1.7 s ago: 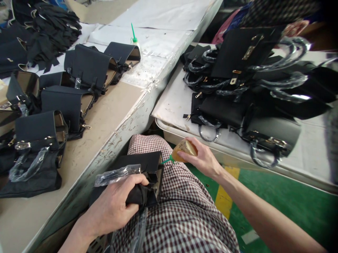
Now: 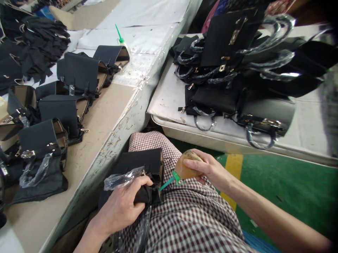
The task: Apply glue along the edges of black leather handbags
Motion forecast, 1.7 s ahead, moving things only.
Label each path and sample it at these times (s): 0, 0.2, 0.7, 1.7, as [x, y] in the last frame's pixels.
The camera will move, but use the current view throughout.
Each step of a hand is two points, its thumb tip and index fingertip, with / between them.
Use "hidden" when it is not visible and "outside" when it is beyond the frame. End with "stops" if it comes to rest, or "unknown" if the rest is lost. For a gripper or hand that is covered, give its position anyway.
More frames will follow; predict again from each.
amber glue bottle with green nozzle: [187, 165] [189, 171] [188, 158] [197, 172]
right hand: [186, 160]/[185, 162] [187, 166]/[185, 166] [185, 155]/[188, 151] [192, 168]/[193, 159]

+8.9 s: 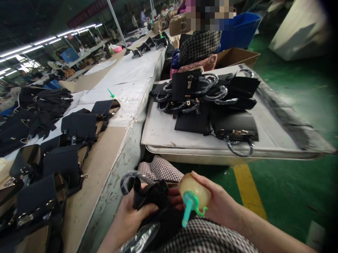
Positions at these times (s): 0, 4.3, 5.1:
amber glue bottle with green nozzle: [193, 192] [190, 171] [177, 172]
black leather handbag with wrapped handles: [156, 214] [136, 227] [142, 219]
left hand: [155, 205]/[153, 194] [124, 189]/[126, 179] [138, 183]/[143, 176]
right hand: [190, 173]/[177, 186] [188, 172]/[188, 156] [172, 177]/[172, 163]

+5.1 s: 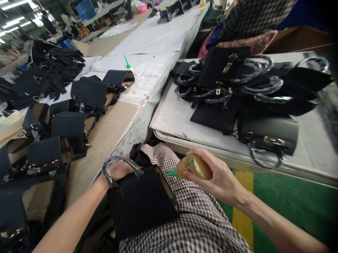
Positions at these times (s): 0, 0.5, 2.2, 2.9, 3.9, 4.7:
amber glue bottle with green nozzle: [192, 168] [194, 165] [207, 171] [191, 167] [196, 178] [200, 198]
black leather handbag with wrapped handles: [142, 202] [142, 203] [139, 185] [147, 194] [147, 202] [147, 210]
left hand: [143, 167]/[149, 160] [145, 169]/[150, 162] [133, 184]/[134, 178] [145, 201]/[145, 204] [141, 220]/[146, 219] [140, 228]/[148, 227]
right hand: [186, 172]/[188, 156] [188, 169]/[193, 152] [207, 172]/[208, 160] [187, 168]/[189, 159] [193, 175]/[195, 167] [197, 192]/[195, 191]

